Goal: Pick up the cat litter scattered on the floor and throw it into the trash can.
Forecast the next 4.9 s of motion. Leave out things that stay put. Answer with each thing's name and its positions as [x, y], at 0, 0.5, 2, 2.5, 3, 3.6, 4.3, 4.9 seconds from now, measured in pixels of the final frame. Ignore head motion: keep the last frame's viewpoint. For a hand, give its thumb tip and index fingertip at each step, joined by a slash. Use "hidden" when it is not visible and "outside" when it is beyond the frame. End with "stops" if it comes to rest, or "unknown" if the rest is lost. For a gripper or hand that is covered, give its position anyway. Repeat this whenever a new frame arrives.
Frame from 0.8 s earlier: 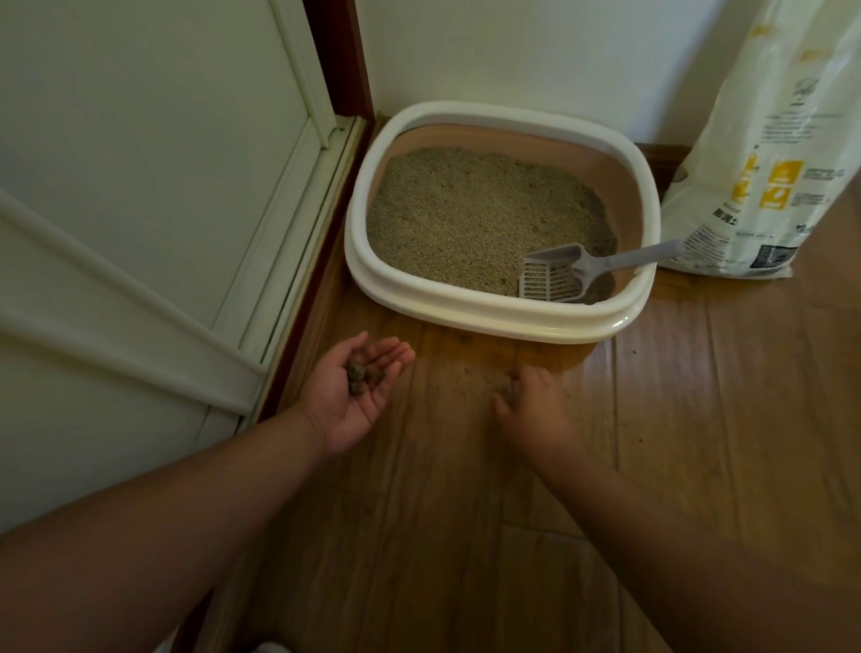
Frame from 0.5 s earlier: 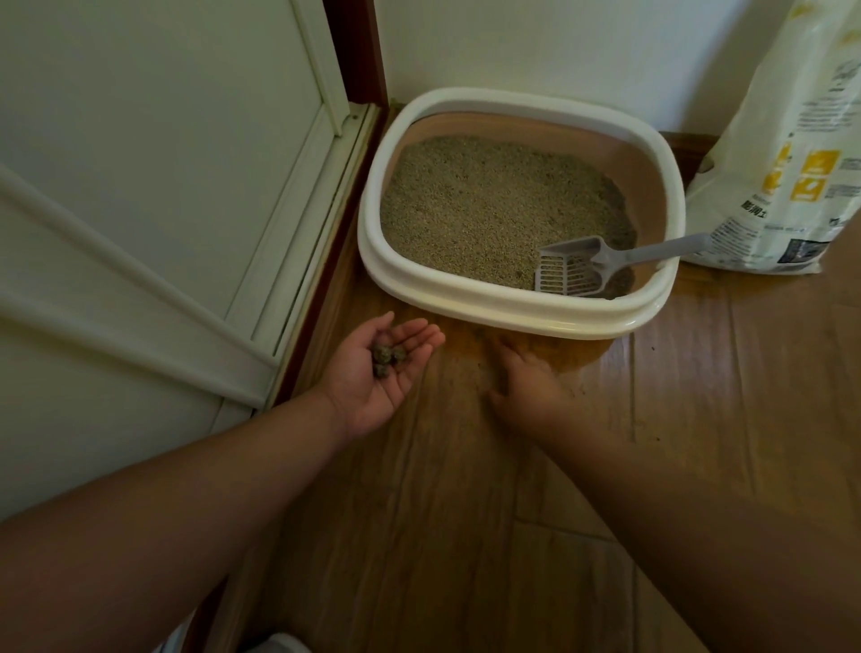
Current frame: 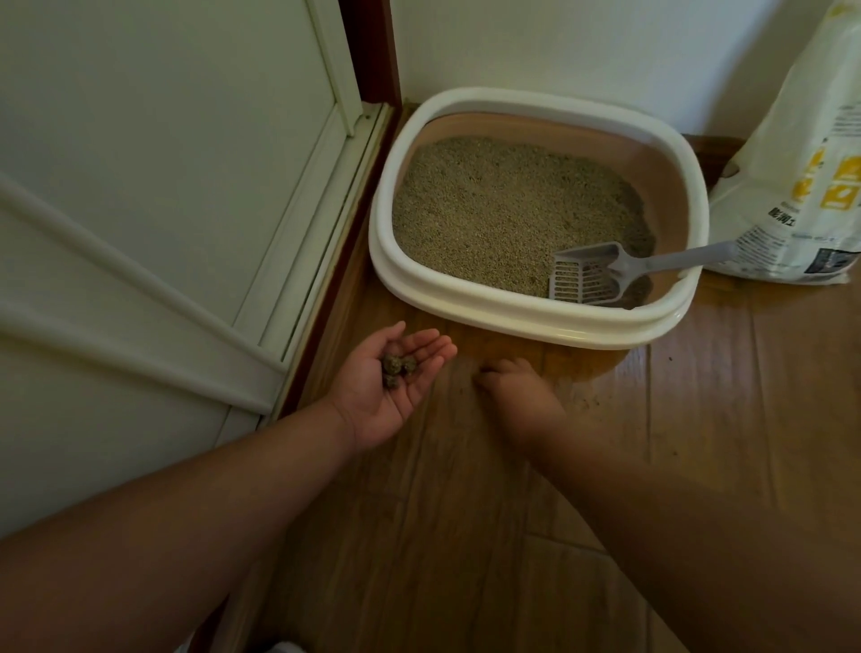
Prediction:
handful of brown cat litter clumps: [397, 369] [426, 374] [466, 392] [476, 382] [527, 185] [809, 54] hidden hidden
left hand: [412, 324]/[447, 339] [444, 330]/[480, 347] [489, 357]/[524, 372] [500, 352]/[531, 359] [555, 147]/[597, 132] outside unknown
right hand: [486, 391]/[472, 375] [562, 391]/[562, 394] [499, 381]/[502, 369] [498, 366]/[495, 362] [748, 102]/[684, 106] outside unknown

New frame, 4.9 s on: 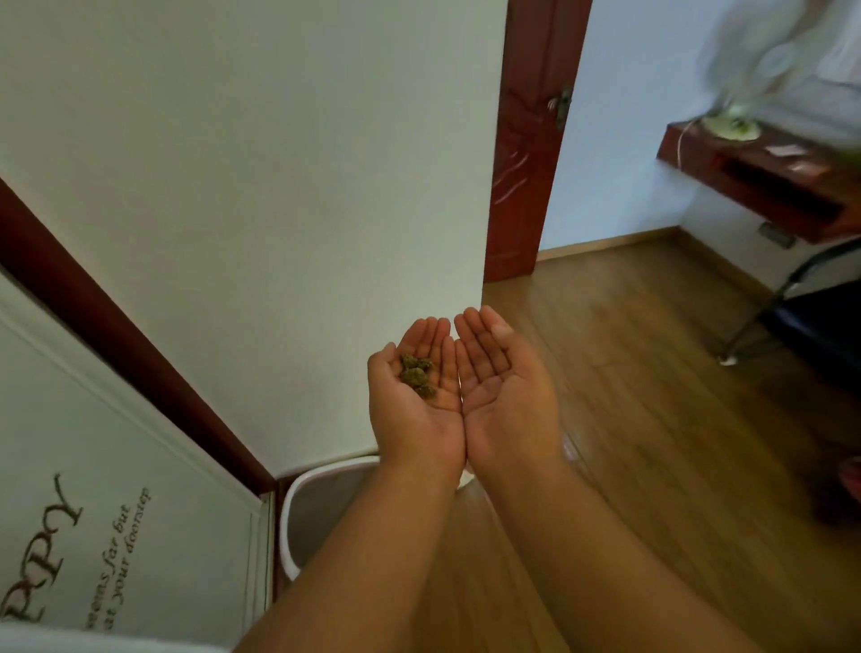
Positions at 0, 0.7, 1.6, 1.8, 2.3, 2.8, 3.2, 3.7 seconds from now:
handful of brown cat litter clumps: [418, 376] [689, 398] outside outside outside outside outside outside
left hand: [400, 345]/[431, 323] [695, 364]/[753, 369] outside outside outside outside outside outside
right hand: [490, 333]/[474, 317] [838, 428]/[830, 398] outside outside outside outside outside outside

